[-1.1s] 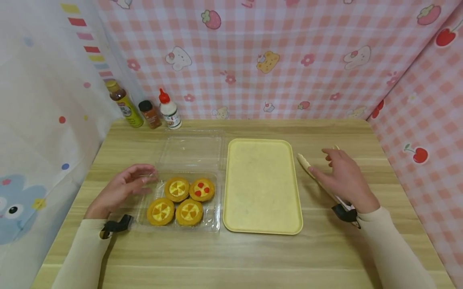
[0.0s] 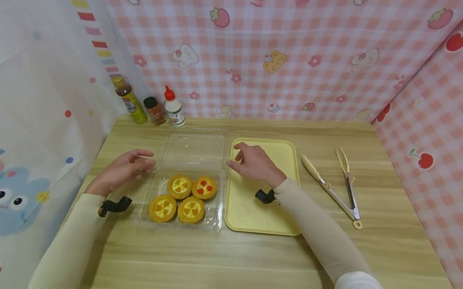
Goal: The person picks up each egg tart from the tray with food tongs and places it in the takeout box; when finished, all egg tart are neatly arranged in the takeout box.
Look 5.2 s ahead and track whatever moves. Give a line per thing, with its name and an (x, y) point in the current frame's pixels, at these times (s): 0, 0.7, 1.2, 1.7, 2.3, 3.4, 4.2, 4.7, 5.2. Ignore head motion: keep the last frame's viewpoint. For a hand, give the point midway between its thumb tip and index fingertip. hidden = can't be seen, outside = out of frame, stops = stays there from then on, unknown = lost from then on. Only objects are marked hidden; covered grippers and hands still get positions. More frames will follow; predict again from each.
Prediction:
clear plastic takeout box with hinged lid: (189, 173) (189, 172) (188, 170) (185, 170) (184, 181) (181, 189) stops
left hand: (154, 157) (159, 163) (155, 162) (154, 161) (152, 157) (146, 171) (142, 198) (144, 205) (145, 203)
right hand: (230, 155) (221, 163) (220, 160) (223, 155) (224, 158) (221, 177) (220, 196) (218, 208) (217, 206)

